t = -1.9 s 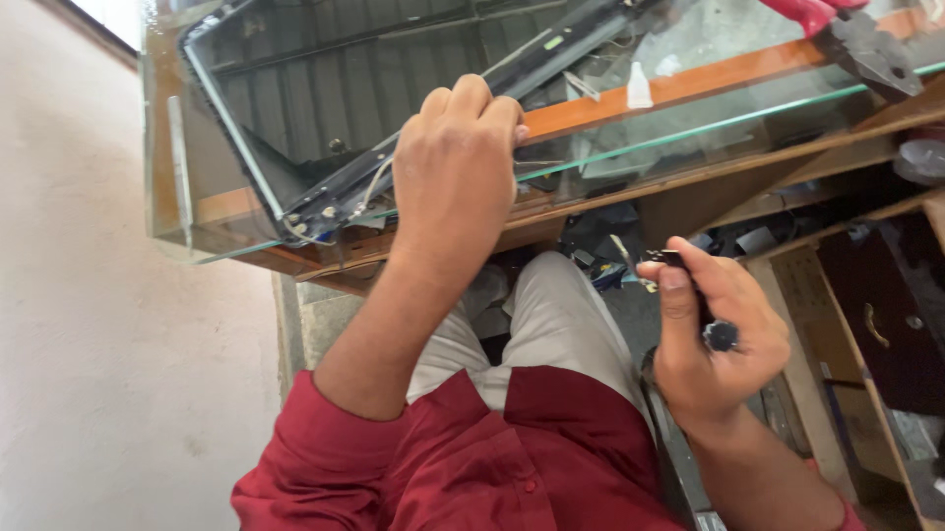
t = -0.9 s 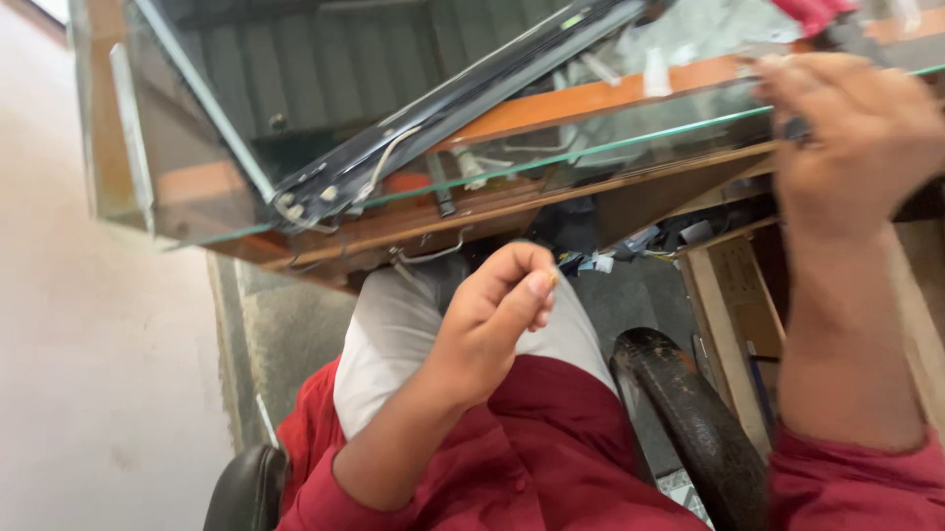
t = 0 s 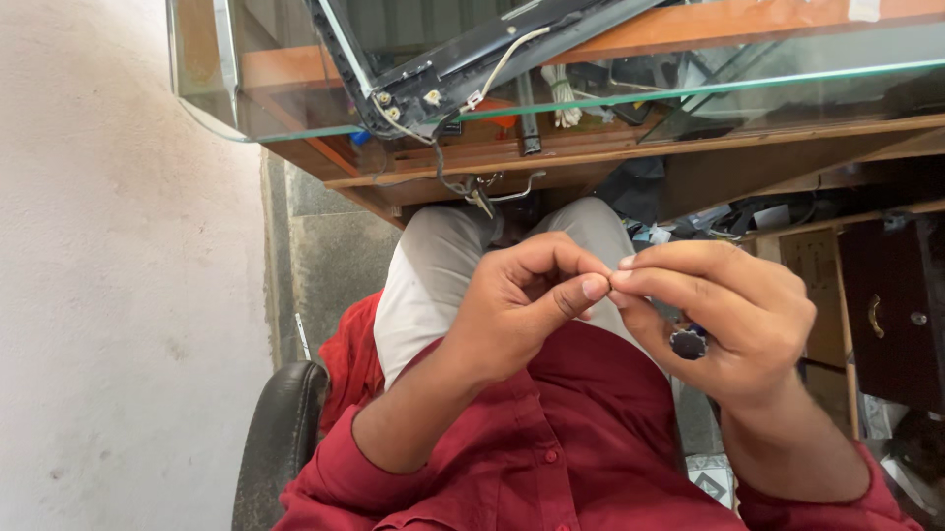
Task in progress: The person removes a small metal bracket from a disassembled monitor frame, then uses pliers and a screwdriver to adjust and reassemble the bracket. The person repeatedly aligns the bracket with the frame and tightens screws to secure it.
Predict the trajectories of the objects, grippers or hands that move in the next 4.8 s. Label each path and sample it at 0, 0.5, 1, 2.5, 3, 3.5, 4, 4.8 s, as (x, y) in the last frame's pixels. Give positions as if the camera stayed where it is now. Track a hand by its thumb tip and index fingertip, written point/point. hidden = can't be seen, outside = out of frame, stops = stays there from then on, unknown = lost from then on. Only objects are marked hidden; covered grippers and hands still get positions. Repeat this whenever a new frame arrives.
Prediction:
blue precision screwdriver: (687, 339) (711, 341) (729, 344) (668, 375) (750, 255) (658, 332) (736, 293) hidden
tiny screw with brass insert: (610, 282) (622, 313) (630, 348) (608, 321) hidden hidden hidden hidden
left hand: (593, 284)/(605, 285) (601, 329)/(609, 315) (612, 363)/(613, 350) (594, 329)/(601, 319) (596, 301)/(605, 303) (610, 292)/(615, 295) (444, 244)/(434, 248) outside
right hand: (620, 286)/(634, 274) (621, 309)/(638, 296) (630, 357)/(644, 335) (602, 331)/(612, 313) (595, 304)/(618, 286) (605, 303)/(634, 282) (687, 260)/(687, 237) (666, 254)/(676, 250)

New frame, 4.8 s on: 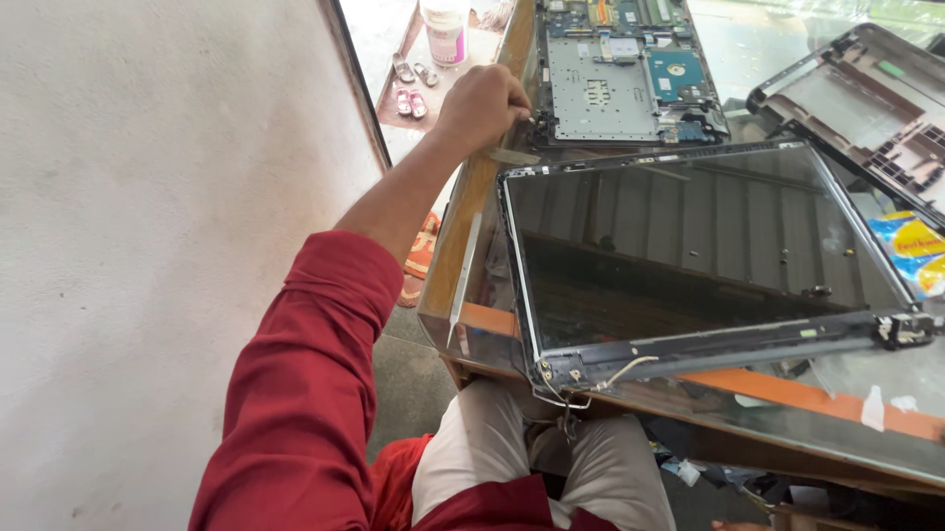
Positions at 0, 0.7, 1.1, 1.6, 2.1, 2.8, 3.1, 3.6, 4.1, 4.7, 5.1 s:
blue precision screwdriver: hidden hidden hidden (758, 521) outside outside outside outside outside outside outside
left hand: (528, 114)/(527, 107) (539, 118)/(542, 111) (563, 116)/(565, 106) (524, 124)/(524, 110) (519, 206)/(533, 197) outside outside outside outside outside outside
right hand: (701, 514)/(710, 512) (697, 506)/(702, 506) (685, 519)/(687, 523) (722, 494)/(735, 473) outside outside outside outside outside outside outside

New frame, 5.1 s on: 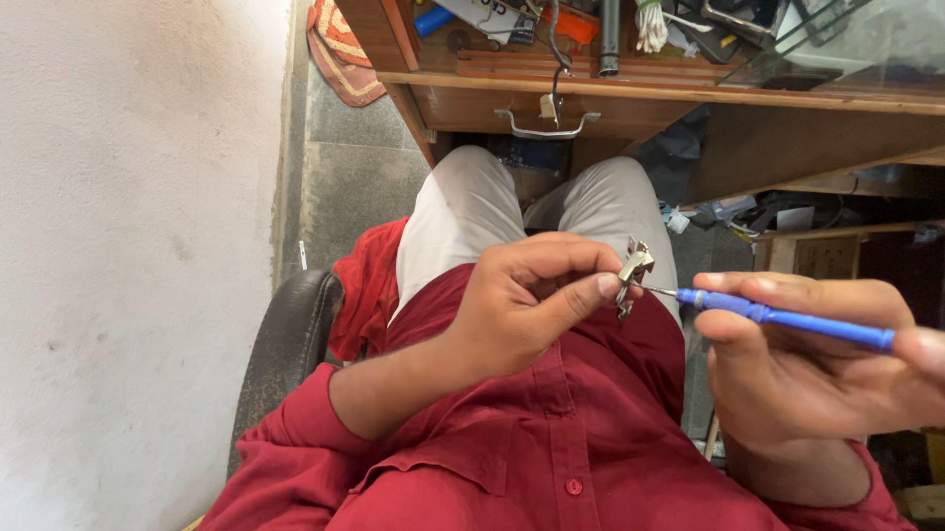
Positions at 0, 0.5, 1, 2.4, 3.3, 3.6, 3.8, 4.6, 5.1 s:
small metal hinge bracket: (633, 273) (619, 279) (619, 282) (619, 283) (622, 274) (620, 272) (617, 268) (613, 255) (615, 238)
blue precision screwdriver: (783, 317) (757, 303) (745, 303) (757, 302) (751, 324) (754, 320) (742, 320) (713, 287) (697, 269)
left hand: (604, 282)/(622, 278) (597, 263)/(618, 275) (592, 268)/(613, 272) (593, 264)/(615, 267) (597, 261)/(625, 266) (595, 257)/(623, 257) (597, 250)/(625, 252) (596, 252)/(615, 254) (599, 254)/(609, 245)
right hand: (723, 303)/(832, 293) (733, 318)/(860, 322) (724, 308)/(835, 325) (788, 316)/(888, 304) (769, 350)/(875, 340) (762, 340)/(917, 364) (765, 326)/(929, 359) (626, 257)/(631, 235) (629, 253)/(633, 243)

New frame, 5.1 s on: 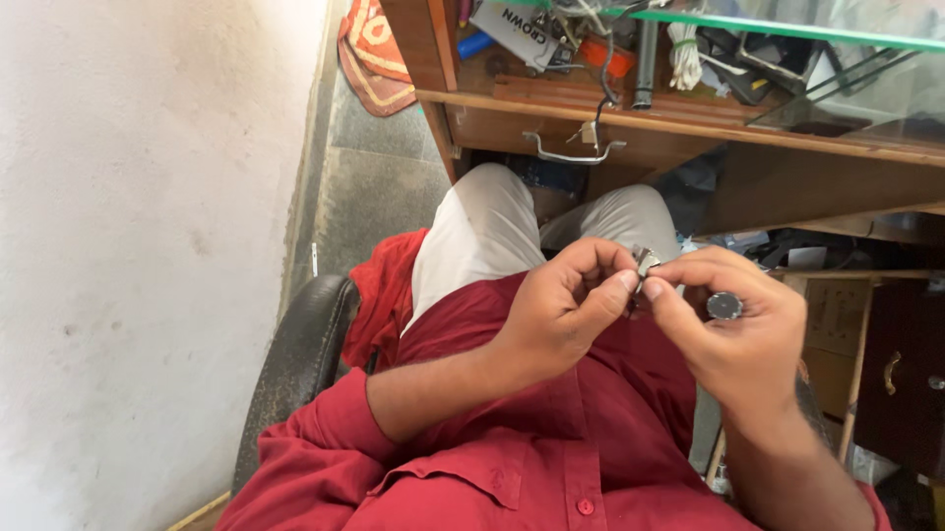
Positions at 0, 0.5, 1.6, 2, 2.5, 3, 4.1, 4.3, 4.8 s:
small metal hinge bracket: (642, 268) (635, 260) (621, 251) (609, 254) (606, 254) (618, 254) (608, 242) (610, 245) (596, 235)
blue precision screwdriver: (722, 305) (708, 301) (693, 294) (676, 295) (679, 294) (680, 289) (670, 286) (669, 284) (644, 266)
left hand: (624, 283)/(634, 274) (617, 271)/(623, 269) (626, 278)/(615, 266) (621, 283)/(603, 281) (617, 275)/(601, 275) (617, 274)/(606, 270) (617, 268)/(610, 258) (618, 274)/(614, 266) (580, 239)/(585, 238)
right hand: (655, 284)/(659, 275) (648, 276)/(653, 267) (644, 272)/(642, 265) (630, 275)/(626, 268) (625, 280)/(617, 270) (635, 277)/(625, 270) (632, 268)/(621, 270) (634, 270)/(625, 273) (601, 246)/(608, 240)

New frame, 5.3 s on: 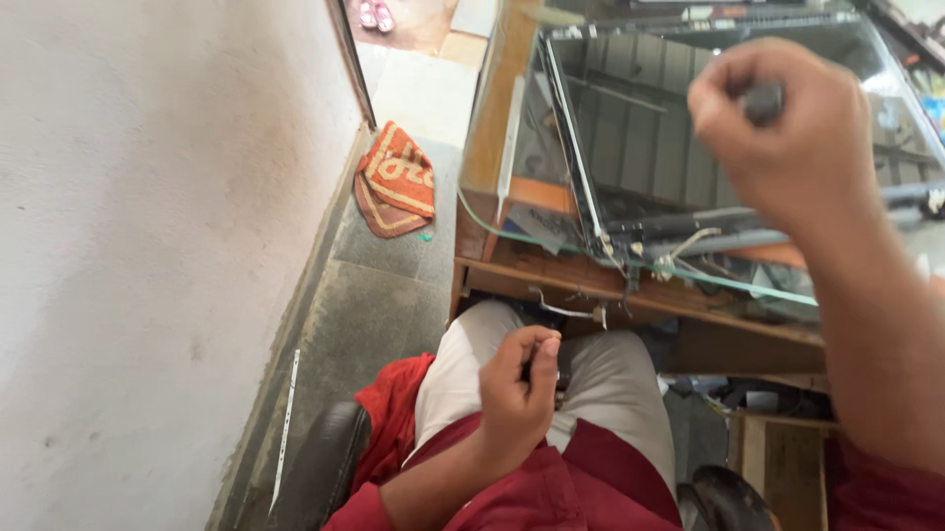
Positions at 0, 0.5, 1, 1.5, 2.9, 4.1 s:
small metal hinge bracket: (590, 399) (572, 408) (629, 466) (632, 478) (605, 437) (628, 437)
blue precision screwdriver: (760, 103) (734, 376) (759, 463) (759, 465) (815, 422) (819, 415)
tiny screw with brass insert: hidden (604, 345) (675, 399) (689, 407) (642, 360) (671, 372)
left hand: (552, 337)/(554, 331) (595, 355)/(604, 331) (658, 406)/(673, 384) (672, 416)/(686, 393) (629, 364)/(644, 361) (658, 378)/(670, 375)
right hand: (703, 93)/(707, 96) (647, 347)/(666, 327) (677, 398)/(712, 388) (686, 412)/(717, 395) (836, 433)/(846, 395) (831, 417)/(910, 392)

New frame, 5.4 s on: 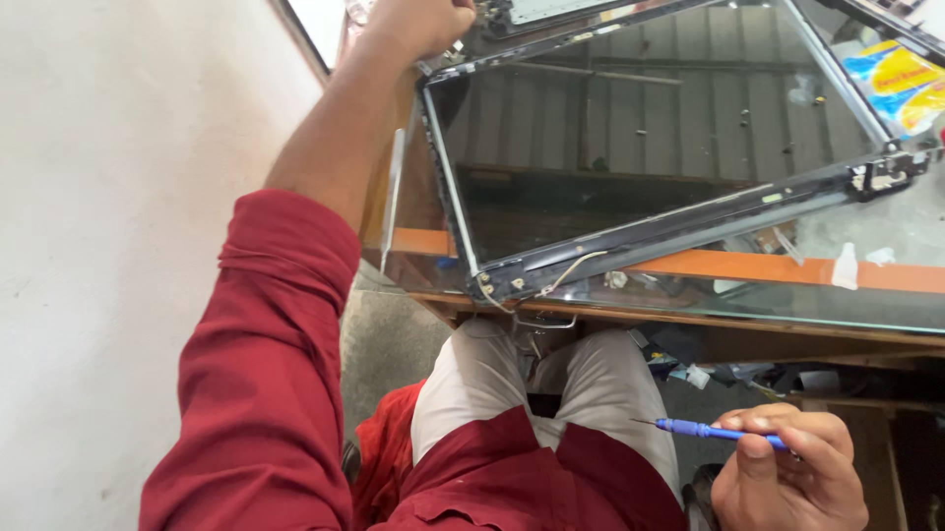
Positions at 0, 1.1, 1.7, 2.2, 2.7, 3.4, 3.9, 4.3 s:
small metal hinge bracket: (447, 53) (375, 13) (371, 255) (578, 411) (602, 412) (593, 405) (593, 408) (588, 426)
blue precision screwdriver: (721, 432) (846, 363) hidden hidden hidden hidden hidden hidden
left hand: (471, 8)/(461, 10) outside (327, 245)/(330, 207) (541, 411)/(547, 376) (569, 426)/(573, 391) (564, 414)/(562, 380) (567, 423)/(572, 388) (569, 446)/(581, 435)
right hand: (746, 430)/(787, 425) (845, 362)/(876, 361) unknown

